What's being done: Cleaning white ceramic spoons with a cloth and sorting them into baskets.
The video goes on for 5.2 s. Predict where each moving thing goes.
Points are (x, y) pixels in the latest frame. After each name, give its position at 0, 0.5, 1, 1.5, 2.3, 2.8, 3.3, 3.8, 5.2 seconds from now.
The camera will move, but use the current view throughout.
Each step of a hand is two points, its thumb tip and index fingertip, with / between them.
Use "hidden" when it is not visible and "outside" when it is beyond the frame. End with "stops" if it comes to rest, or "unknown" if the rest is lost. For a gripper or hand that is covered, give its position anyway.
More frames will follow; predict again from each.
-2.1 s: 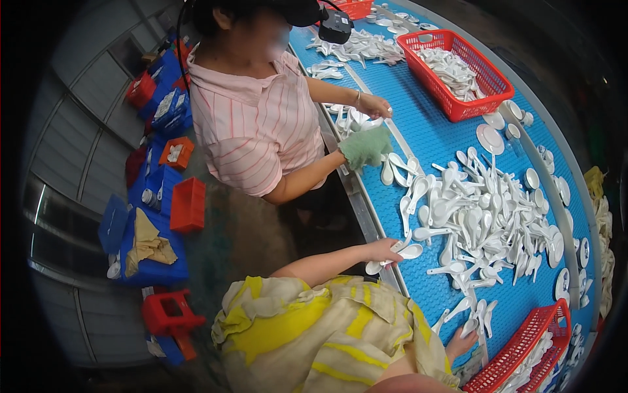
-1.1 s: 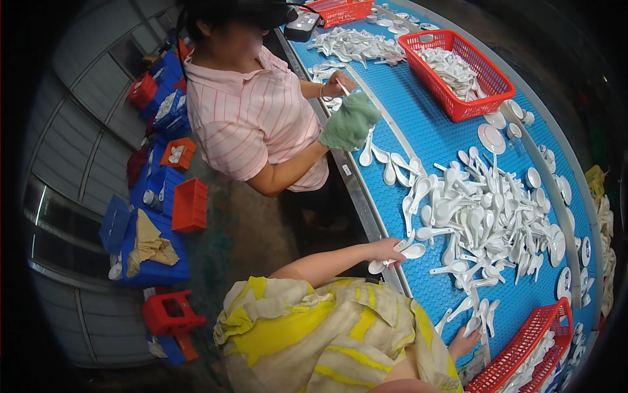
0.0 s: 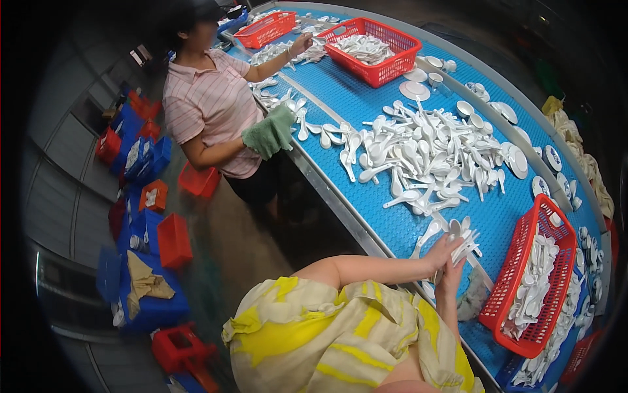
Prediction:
grey-green cloth: (473, 298) (473, 298) (473, 298) (473, 298) (473, 298) (473, 298) (470, 285) (427, 242) (439, 225)
bunch of white ceramic spoons: (464, 242) (540, 291) hidden hidden hidden hidden hidden hidden hidden
bunch of white ceramic spoons: hidden (469, 229) (469, 229) (467, 236) (430, 271) (542, 282) hidden hidden hidden
white ceramic spoon: hidden (434, 227) (434, 227) (434, 227) (431, 230) (429, 233) (428, 233) (416, 238) hidden
left hand: (458, 238)/(457, 236) (466, 264)/(467, 251) (415, 239)/(409, 227) (414, 245)/(414, 237) (415, 247)/(415, 232) (410, 244)/(406, 237) (414, 243)/(413, 240) (410, 244)/(409, 239) (393, 184)/(383, 168)
right hand: (446, 254)/(459, 243) (531, 295)/(540, 290) (468, 241)/(483, 229) (466, 247)/(475, 238) (429, 286)/(438, 268) (529, 292)/(541, 293) (462, 291)/(469, 286) (437, 240)/(439, 234) (440, 220)/(445, 212)

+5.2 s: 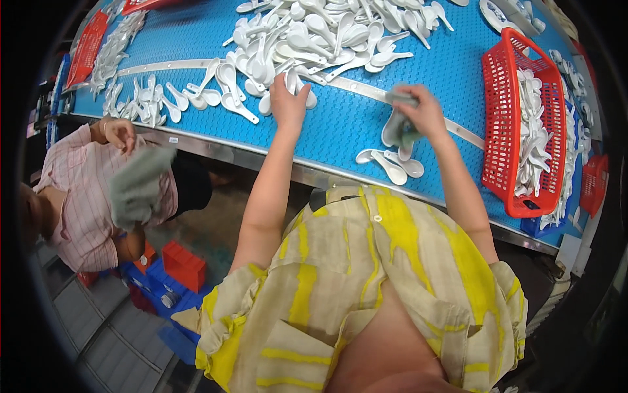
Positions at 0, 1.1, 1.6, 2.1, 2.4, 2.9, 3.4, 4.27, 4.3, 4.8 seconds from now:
grey-green cloth: (400, 123) (388, 88) (360, 75) (342, 114) (386, 51) (386, 97) (358, 107) (381, 122) (384, 126) (427, 133)
bunch of white ceramic spoons: (292, 86) (307, 115) (314, 116) (321, 99) (303, 116) (322, 92) (322, 108) (317, 126) (319, 128) (332, 129)
left hand: (310, 88)/(287, 77) (304, 95)/(312, 96) (303, 95)/(313, 97) (318, 94)/(334, 100) (304, 93)/(306, 99) (315, 71)/(320, 76) (320, 88)/(322, 92) (323, 109)/(326, 112) (325, 110)/(327, 112) (344, 115)/(342, 116)
right hand: (395, 107)/(397, 92) (400, 101)/(389, 90) (372, 82)/(362, 74) (360, 139)/(337, 127) (389, 59)/(380, 40) (388, 105)/(383, 91) (365, 125)/(353, 113) (392, 132)/(383, 117) (396, 140)/(387, 124) (460, 132)/(467, 119)

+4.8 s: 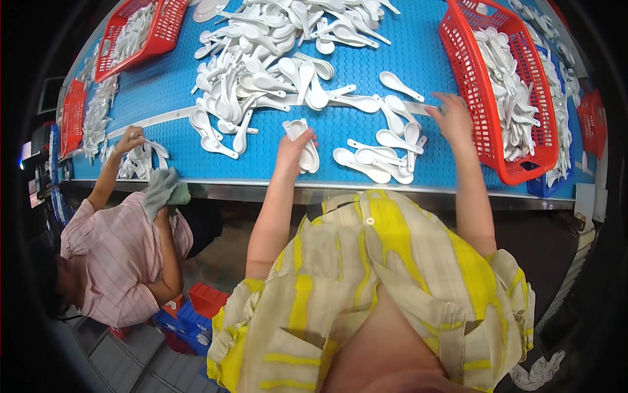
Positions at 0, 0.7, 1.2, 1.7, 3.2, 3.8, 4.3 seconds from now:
grey-green cloth: (397, 123) (454, 118) stops
bunch of white ceramic spoons: (304, 145) (318, 153) (313, 151) (313, 144) (345, 116) (332, 120) (343, 124)
bunch of white ceramic spoons: hidden (388, 78) (344, 104) (385, 102) (393, 134) (503, 66) hidden
left hand: (312, 130)/(311, 131) (329, 141)/(325, 140) (323, 139)/(321, 137) (319, 133)/(316, 130) (351, 130)/(337, 102) (335, 128)/(326, 109) (344, 119)/(337, 102)
right hand: (430, 111)/(434, 95) (396, 89)/(401, 74) (363, 119)/(356, 107) (380, 105)/(381, 95) (399, 145)/(407, 121) (497, 60)/(503, 55) (359, 116)/(364, 99)

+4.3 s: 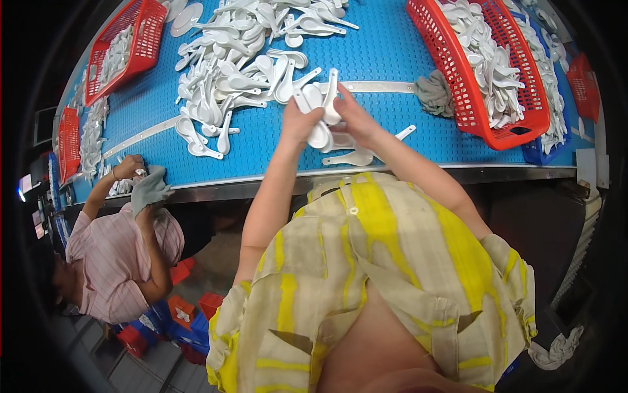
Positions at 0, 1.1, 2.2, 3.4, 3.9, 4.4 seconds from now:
grey-green cloth: (434, 94) (434, 94) (434, 94) (434, 94) (425, 90) (307, 119)
bunch of white ceramic spoons: hidden (345, 140) (298, 124) (380, 98) hidden hidden
left hand: (318, 107)/(310, 93) (280, 131)/(274, 128) (299, 140)/(288, 132) (364, 142)/(337, 100) (300, 130)/(293, 128) (297, 128)/(299, 130)
right hand: (331, 101)/(337, 86) (429, 88)/(447, 56) (483, 39)/(506, 25) (384, 104)/(375, 94) (426, 96)/(433, 80) (323, 128)/(313, 113)

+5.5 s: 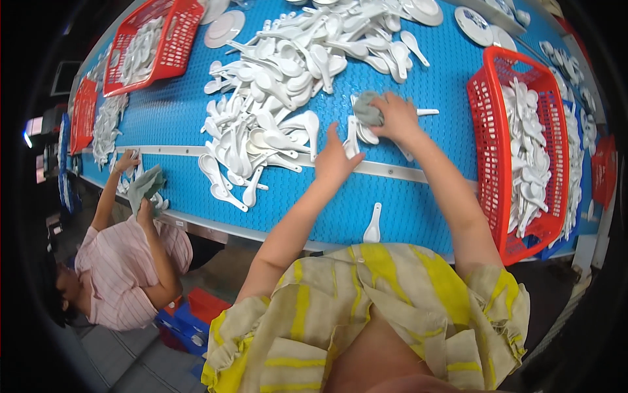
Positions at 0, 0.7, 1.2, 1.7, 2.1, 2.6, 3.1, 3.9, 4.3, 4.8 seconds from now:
grey-green cloth: (368, 108) (420, 154) (384, 204) (344, 188) (351, 197) (427, 201) (425, 197) (465, 217) (470, 236) (470, 236)
bunch of white ceramic spoons: (351, 140) (327, 198) (335, 196) (307, 205) (310, 209) (312, 201) (322, 216) (317, 209) (355, 179) (309, 197)
left hand: (361, 154)/(338, 128) (336, 191)/(333, 185) (340, 189)/(331, 186) (305, 190)/(302, 189) (306, 194)/(304, 191) (295, 184)/(306, 184) (341, 213)/(328, 207) (338, 201)/(328, 195) (369, 165)/(365, 163) (301, 172)/(308, 176)
right hand: (375, 130)/(374, 105) (414, 170)/(422, 150) (393, 209)/(390, 193) (359, 199)/(351, 182) (354, 204)/(355, 190) (421, 199)/(427, 184) (428, 200)/(431, 191) (459, 218)/(469, 205) (423, 204)/(423, 194) (431, 188)/(441, 181)

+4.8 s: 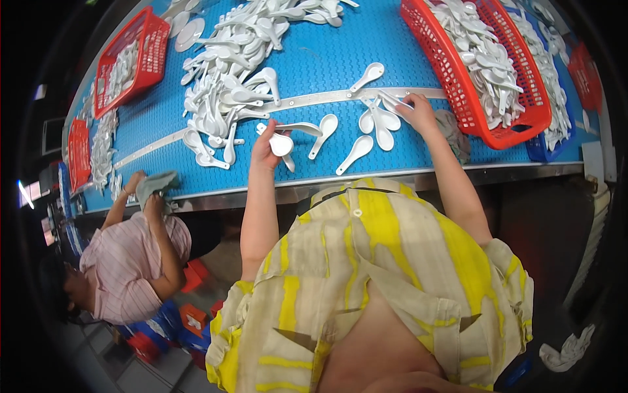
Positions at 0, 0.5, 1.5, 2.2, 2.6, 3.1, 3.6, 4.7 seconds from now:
grey-green cloth: (451, 135) (451, 135) (451, 135) (451, 135) (451, 135) (451, 135) (451, 135) (481, 223)
bunch of white ceramic spoons: (282, 141) (315, 146) (332, 142) (367, 132) (355, 126) (400, 80) hidden hidden
bunch of white ceramic spoons: (394, 102) (399, 94) (381, 120) hidden hidden hidden hidden hidden
white ceramic spoon: (369, 76) (369, 76) (369, 76) (369, 76) (369, 76) (366, 76) (364, 77) (402, 131)
left hand: (269, 120)/(276, 122) (327, 132)/(310, 121) (344, 129)/(337, 120) (367, 111)/(363, 108) (344, 96)/(354, 100) (351, 66)/(346, 59) (356, 86)/(345, 85) (392, 94)/(394, 107)
right hand: (398, 109)/(407, 101) (400, 109)/(407, 96) (390, 119)/(395, 109) (368, 128)/(378, 112) (350, 131)/(352, 111) (416, 67)/(395, 52) (459, 53)/(457, 45) (486, 212)/(481, 205)

